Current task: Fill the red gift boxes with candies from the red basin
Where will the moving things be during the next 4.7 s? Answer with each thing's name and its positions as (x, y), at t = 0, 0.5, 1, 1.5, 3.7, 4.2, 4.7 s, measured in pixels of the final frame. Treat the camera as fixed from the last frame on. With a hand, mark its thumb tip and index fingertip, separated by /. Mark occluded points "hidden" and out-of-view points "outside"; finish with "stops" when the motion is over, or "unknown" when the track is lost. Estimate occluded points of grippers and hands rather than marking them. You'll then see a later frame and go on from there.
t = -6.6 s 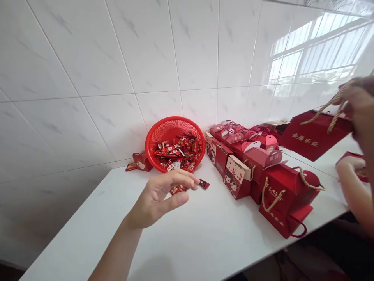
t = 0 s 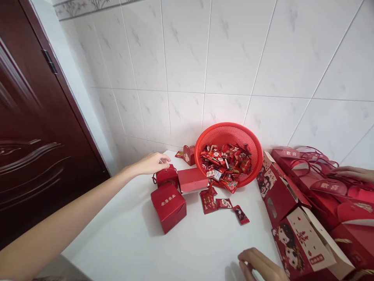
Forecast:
red gift box with oval window: (192, 180) (191, 182) (190, 177) (189, 177) (212, 227) stops
left hand: (169, 165)/(170, 163) (188, 212)/(200, 192) (190, 197)/(207, 184) (201, 189)/(205, 186) unknown

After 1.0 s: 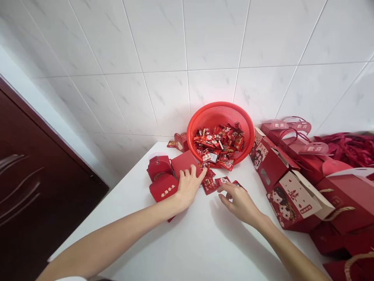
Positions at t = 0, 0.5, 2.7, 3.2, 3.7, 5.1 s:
red gift box with oval window: (186, 165) (185, 164) (216, 206) stops
dark red and black candy: (238, 186) (238, 186) (238, 186) (238, 186) (238, 186) (228, 179)
left hand: (189, 183)/(203, 168) (198, 173)/(202, 170) unknown
right hand: (222, 194)/(218, 195) (214, 187)/(209, 188) unknown

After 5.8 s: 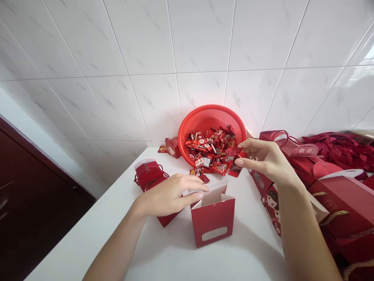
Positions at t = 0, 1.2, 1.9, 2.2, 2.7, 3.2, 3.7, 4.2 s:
red gift box with oval window: (213, 218) (205, 202) (219, 217) (214, 213) stops
small red and white candy: (233, 155) (202, 191) hidden hidden hidden hidden hidden hidden
left hand: (204, 196)/(211, 198) (197, 199)/(206, 173) (212, 220)/(228, 211) (207, 203)/(216, 194) (188, 170)/(192, 166) (188, 173)/(192, 169) (187, 176)/(192, 172) (202, 214)/(210, 209)
right hand: (234, 161)/(236, 155) (208, 181)/(209, 179) (218, 156)/(217, 157) (218, 161)/(209, 158) (219, 152)/(214, 149) (199, 166)/(195, 162) (196, 166)/(194, 164) (199, 164)/(196, 165)

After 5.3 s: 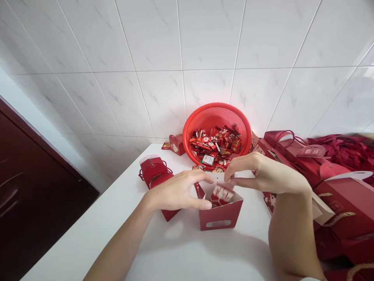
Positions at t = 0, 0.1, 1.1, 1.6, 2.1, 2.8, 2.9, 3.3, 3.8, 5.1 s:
red gift box with oval window: (220, 208) (222, 209) (227, 225) (221, 214) (219, 208) (212, 203) (211, 203) (211, 203) (208, 196) (205, 200)
flat red packet with gold print: hidden hidden (214, 191) (211, 185) (208, 164) (212, 188) (211, 190) hidden hidden hidden
white snack packet with red pattern: (222, 194) (212, 213) (212, 213) (212, 213) (212, 213) hidden hidden hidden hidden (201, 197)
left hand: (213, 205)/(217, 183) (216, 207)/(220, 193) (209, 227)/(220, 224) (207, 218)/(219, 215) (206, 215)/(220, 209) (198, 197)/(210, 185) (197, 197)/(211, 184) (200, 192)/(207, 184) (196, 185)/(203, 176) (195, 200)/(216, 182)
right hand: (230, 181)/(226, 185) (230, 163)/(227, 166) (204, 192)/(210, 187) (205, 192)/(207, 185) (213, 172)/(217, 170) (221, 181)/(215, 183) (218, 183)/(210, 186) (217, 177)/(207, 174) (217, 170)/(211, 170) (209, 180)/(214, 187)

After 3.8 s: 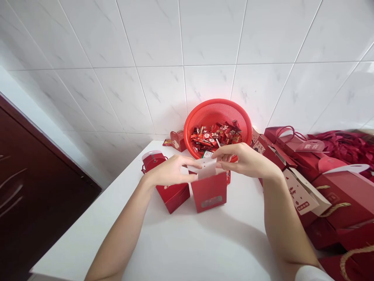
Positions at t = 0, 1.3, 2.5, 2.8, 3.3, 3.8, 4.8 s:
red gift box with oval window: (209, 188) (206, 192) stops
white snack packet with red pattern: hidden (203, 188) (205, 152) (208, 158) (206, 169) (203, 179) (202, 205)
left hand: (197, 178)/(204, 170) (197, 192)/(217, 175) (205, 157)/(209, 156) (201, 170)/(204, 167) (189, 164)/(201, 166) (192, 166)/(201, 169) (195, 175)/(207, 162)
right hand: (218, 164)/(212, 163) (211, 172)/(215, 179) (217, 156)/(218, 151) (216, 156)/(215, 152) (209, 162)/(202, 166) (211, 179)/(210, 189) (216, 177)/(212, 162)

